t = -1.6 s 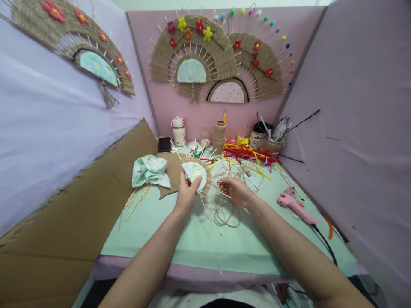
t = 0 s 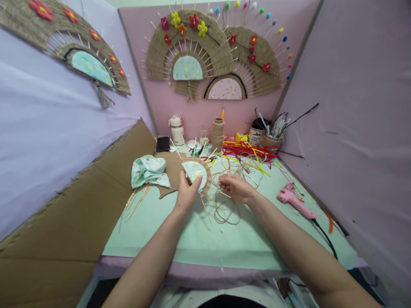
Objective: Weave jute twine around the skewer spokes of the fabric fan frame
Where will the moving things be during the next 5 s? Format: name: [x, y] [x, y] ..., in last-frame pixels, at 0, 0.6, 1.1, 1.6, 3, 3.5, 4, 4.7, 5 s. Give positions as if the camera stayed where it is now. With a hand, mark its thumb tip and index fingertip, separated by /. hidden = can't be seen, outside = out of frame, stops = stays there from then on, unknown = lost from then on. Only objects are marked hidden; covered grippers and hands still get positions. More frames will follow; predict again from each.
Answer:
right hand: [218, 180]/[220, 181] [219, 180]/[219, 178] [218, 179]/[220, 180] [219, 180]/[221, 180] [218, 179]/[220, 182] [218, 181]/[222, 186] [219, 181]/[222, 185] [219, 179]/[219, 184] [223, 172]/[218, 178]

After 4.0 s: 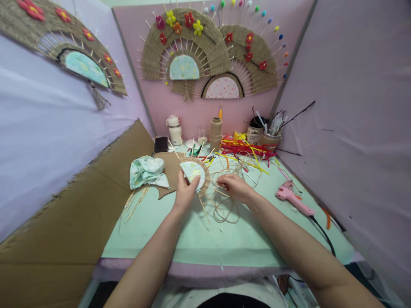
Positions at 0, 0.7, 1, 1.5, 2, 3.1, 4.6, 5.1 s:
pink hot glue gun: [291, 198] [291, 198] [291, 198] [291, 198] [289, 195] [239, 187] [261, 181] [295, 195]
right hand: [217, 180]/[221, 185] [217, 178]/[218, 184] [221, 171]/[217, 177] [289, 198]/[300, 197] [285, 192]/[292, 196] [242, 194]/[235, 193] [261, 187]/[258, 191] [287, 193]/[295, 193]

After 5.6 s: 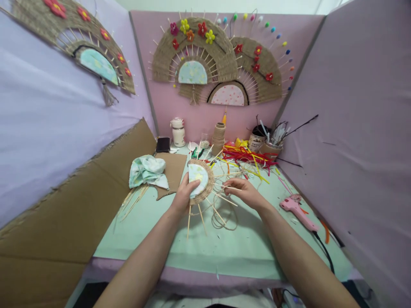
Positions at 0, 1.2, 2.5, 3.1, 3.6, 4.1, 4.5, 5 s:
fabric fan frame with skewer spokes: [200, 181] [205, 184] [190, 176] [190, 178] [192, 178] [196, 180] stops
thin pale fabric strip: hidden hidden hidden [258, 171] [249, 170] [224, 185] [225, 186] [229, 182]
left hand: [201, 180]/[200, 171] [206, 184]/[204, 175] [193, 175]/[190, 174] [193, 175]/[190, 174] [196, 177]/[190, 168] [200, 179]/[195, 172] stops
right hand: [225, 189]/[222, 187] [227, 189]/[229, 193] [250, 175]/[246, 173] [259, 170]/[259, 172] [246, 170]/[248, 168] [224, 187]/[222, 186] [225, 186]/[224, 186] [231, 183]/[230, 181]

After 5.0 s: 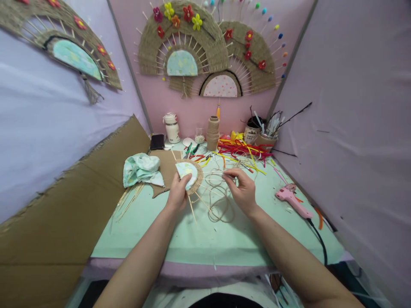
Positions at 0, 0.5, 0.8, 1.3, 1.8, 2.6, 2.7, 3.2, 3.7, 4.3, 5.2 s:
fabric fan frame with skewer spokes: [189, 176] [186, 174] [192, 175] [198, 177] stops
thin pale fabric strip: [223, 175] [227, 174] [225, 172] [219, 178] [218, 181] [223, 181] [224, 180] [223, 184] [222, 187] [222, 189] [220, 189]
left hand: [192, 173]/[189, 168] [190, 171]/[184, 165] [196, 174]/[188, 165] [202, 179]/[195, 167] [203, 181]/[198, 169] [202, 179]/[197, 168] [201, 179]/[197, 168] [202, 180]/[197, 169] [204, 182]/[199, 170] stops
right hand: [225, 176]/[224, 175] [229, 175]/[229, 173] [228, 174]/[228, 172] [219, 178]/[217, 179] [218, 180]/[217, 182] [222, 175]/[222, 179] [224, 173]/[223, 177] [221, 177]/[219, 179] [221, 178]/[219, 180] [221, 179]/[217, 179] [218, 182]/[218, 185]

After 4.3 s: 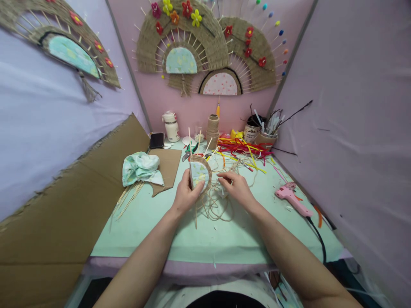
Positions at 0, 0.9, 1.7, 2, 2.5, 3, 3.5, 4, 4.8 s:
fabric fan frame with skewer spokes: [201, 175] [200, 174] [197, 175] [190, 174] [187, 172] [188, 173] [189, 173] [190, 173] [200, 176]
thin pale fabric strip: [222, 187] [220, 188] [234, 174] [262, 156] [265, 155] [269, 163] [271, 164] [266, 176] [266, 176]
left hand: [204, 181]/[199, 169] [203, 180]/[199, 170] [199, 176]/[195, 167] [192, 172]/[190, 168] [189, 171]/[187, 168] [189, 171]/[188, 169] [190, 171]/[189, 170] [190, 171]/[189, 170] [200, 179]/[199, 168]
right hand: [221, 178]/[217, 178] [218, 180]/[218, 183] [237, 164]/[236, 166] [270, 147]/[271, 150] [269, 152]/[268, 149] [270, 158]/[266, 161] [272, 159]/[269, 161] [275, 158]/[267, 156] [220, 184]/[223, 188]

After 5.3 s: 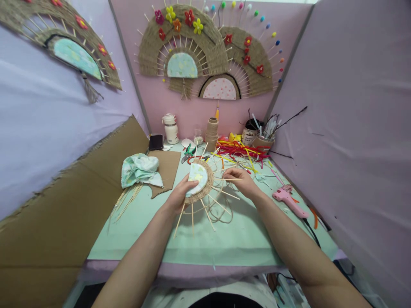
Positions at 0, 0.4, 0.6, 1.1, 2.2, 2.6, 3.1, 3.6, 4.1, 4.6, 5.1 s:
pink hot glue gun: [287, 200] [287, 200] [287, 200] [287, 200] [287, 200] [287, 200] [287, 200] [287, 200] [289, 196] [272, 178] [222, 186]
left hand: [199, 182]/[201, 172] [198, 183]/[201, 175] [198, 182]/[199, 176] [197, 183]/[198, 181] [201, 186]/[205, 182] [200, 183]/[203, 176] [201, 181]/[203, 174] [198, 179]/[200, 174] [199, 180]/[200, 175] [192, 175]/[201, 176] [190, 173]/[201, 176]
right hand: [223, 176]/[224, 179] [227, 172]/[226, 173] [232, 167]/[231, 168] [239, 164]/[236, 164] [225, 172]/[222, 172] [217, 181]/[212, 182] [210, 189]/[204, 192] [243, 180]/[242, 169] [281, 198]/[288, 202] [266, 184]/[257, 180] [235, 187]/[222, 184]

